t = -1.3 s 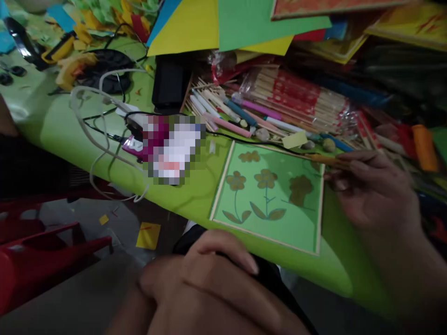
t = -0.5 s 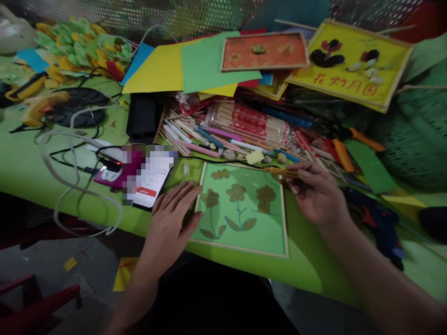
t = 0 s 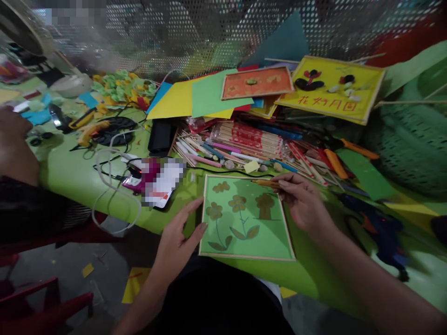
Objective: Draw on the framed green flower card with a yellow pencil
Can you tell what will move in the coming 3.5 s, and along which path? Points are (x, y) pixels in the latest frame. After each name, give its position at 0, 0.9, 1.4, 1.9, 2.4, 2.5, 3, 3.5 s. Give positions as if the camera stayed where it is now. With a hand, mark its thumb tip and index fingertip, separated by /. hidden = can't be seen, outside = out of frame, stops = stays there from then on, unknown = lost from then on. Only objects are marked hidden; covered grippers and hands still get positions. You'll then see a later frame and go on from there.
framed green flower card: (245, 217) (235, 201) (229, 185) (228, 191) (227, 212) (228, 212) (236, 216) (240, 218)
yellow pencil: (270, 183) (305, 170) (311, 165) (311, 163) (309, 164) (306, 163) (301, 165) (301, 165)
left hand: (204, 224)/(202, 201) (201, 192)/(199, 175) (192, 183)/(188, 167) (192, 187)/(190, 169) (198, 199)/(195, 181) (197, 200)/(194, 181) (200, 201)/(200, 181) (201, 202)/(205, 188)
right hand: (278, 183)/(277, 180) (321, 170)/(317, 166) (332, 165)/(328, 164) (330, 164)/(325, 162) (328, 164)/(318, 161) (326, 164)/(315, 162) (317, 166)/(309, 163) (313, 166)/(309, 162)

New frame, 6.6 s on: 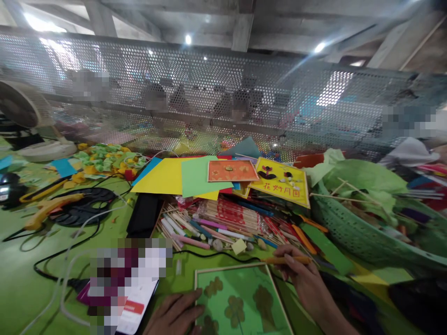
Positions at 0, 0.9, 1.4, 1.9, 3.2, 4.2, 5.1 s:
framed green flower card: (241, 305) outside (244, 332) (248, 334) (239, 333) stops
yellow pencil: (285, 261) (269, 278) (267, 277) (275, 273) (281, 263) hidden hidden
blue marker: hidden (201, 230) (201, 230) (201, 230) (201, 230) (198, 228) (218, 319)
left hand: (200, 322)/(202, 308) (199, 333)/(209, 313) (199, 332)/(210, 313) outside/(210, 315) (198, 334)/(209, 314) (195, 332)/(207, 315) (194, 317)/(208, 292)
right hand: (285, 255)/(279, 256) (258, 273)/(258, 271) (254, 276)/(258, 278) (261, 270)/(261, 265) (272, 260)/(265, 250) (208, 236)/(202, 227) (244, 328)/(225, 321)

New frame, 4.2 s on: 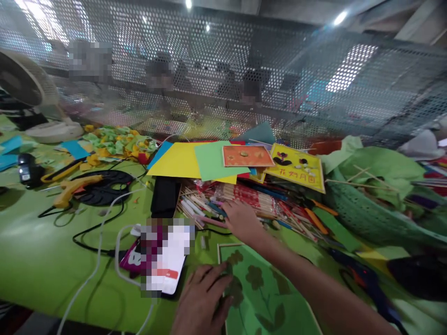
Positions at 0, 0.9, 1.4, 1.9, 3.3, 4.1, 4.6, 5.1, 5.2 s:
yellow pencil: hidden hidden hidden hidden (285, 279) (292, 248) stops
blue marker: (217, 208) (250, 281) (220, 235) (221, 237) (219, 240) stops
left hand: (223, 292)/(233, 280) (224, 281)/(236, 261) (202, 253)/(211, 233) (191, 261)/(212, 237) (251, 284)/(253, 291) (234, 290)/(242, 280) (230, 292)/(239, 281) (235, 288)/(240, 281) (235, 289)/(239, 281)
right hand: (227, 216)/(220, 208) (273, 289)/(256, 283) (278, 218)/(270, 218) (266, 218)/(262, 213) (269, 290)/(262, 288) (283, 242)/(280, 246) (278, 243)/(274, 246) stops

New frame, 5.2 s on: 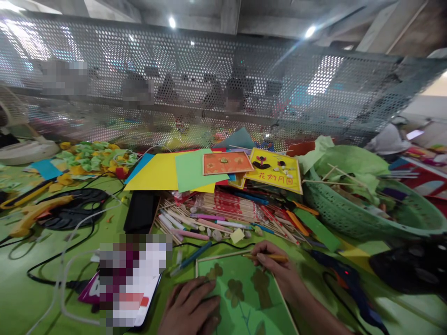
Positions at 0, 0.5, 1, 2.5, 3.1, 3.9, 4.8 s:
framed green flower card: (244, 299) (244, 297) (248, 317) stops
yellow pencil: (267, 257) (268, 256) (272, 260) (261, 264) (261, 263) (259, 263) (258, 262)
right hand: (256, 253)/(253, 256) (257, 252)/(253, 255) (258, 258)/(259, 257) (249, 264)/(254, 263) (249, 265)/(254, 264) (247, 264)/(252, 264) (245, 261)/(251, 261)

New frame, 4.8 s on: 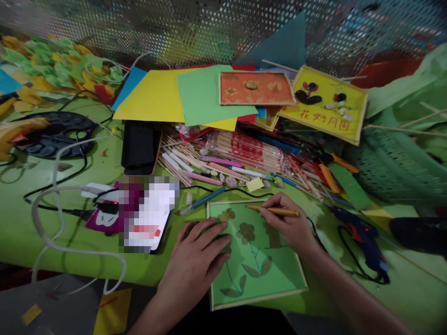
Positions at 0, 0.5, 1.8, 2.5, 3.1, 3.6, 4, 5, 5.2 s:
framed green flower card: (255, 252) (255, 252) (256, 253) (252, 241) (250, 235) (257, 252) stops
left hand: (226, 249)/(234, 240) (226, 249)/(233, 241) (227, 249)/(234, 241) (221, 244)/(228, 237) (218, 242)/(226, 235) (226, 249)/(233, 241) stops

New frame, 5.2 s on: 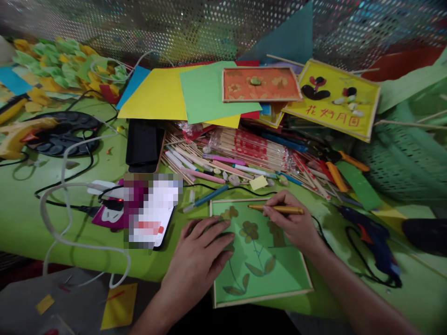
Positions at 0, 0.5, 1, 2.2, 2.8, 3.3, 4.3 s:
framed green flower card: (259, 250) (259, 251) (259, 251) (259, 250) (254, 234) (253, 232) (258, 251)
yellow pencil: (277, 208) (277, 209) (275, 210) (278, 208) (279, 207) (285, 206) (292, 205)
left hand: (229, 247)/(236, 239) (230, 248)/(237, 240) (230, 248)/(237, 240) (228, 247)/(236, 239) (221, 241)/(230, 235) (220, 239)/(227, 232) (225, 247)/(235, 238)
right hand: (264, 207)/(269, 209) (264, 207)/(269, 208) (261, 208)/(265, 209) (264, 206)/(271, 208) (269, 202)/(269, 206) (279, 205)/(275, 204) (279, 205)/(279, 200)

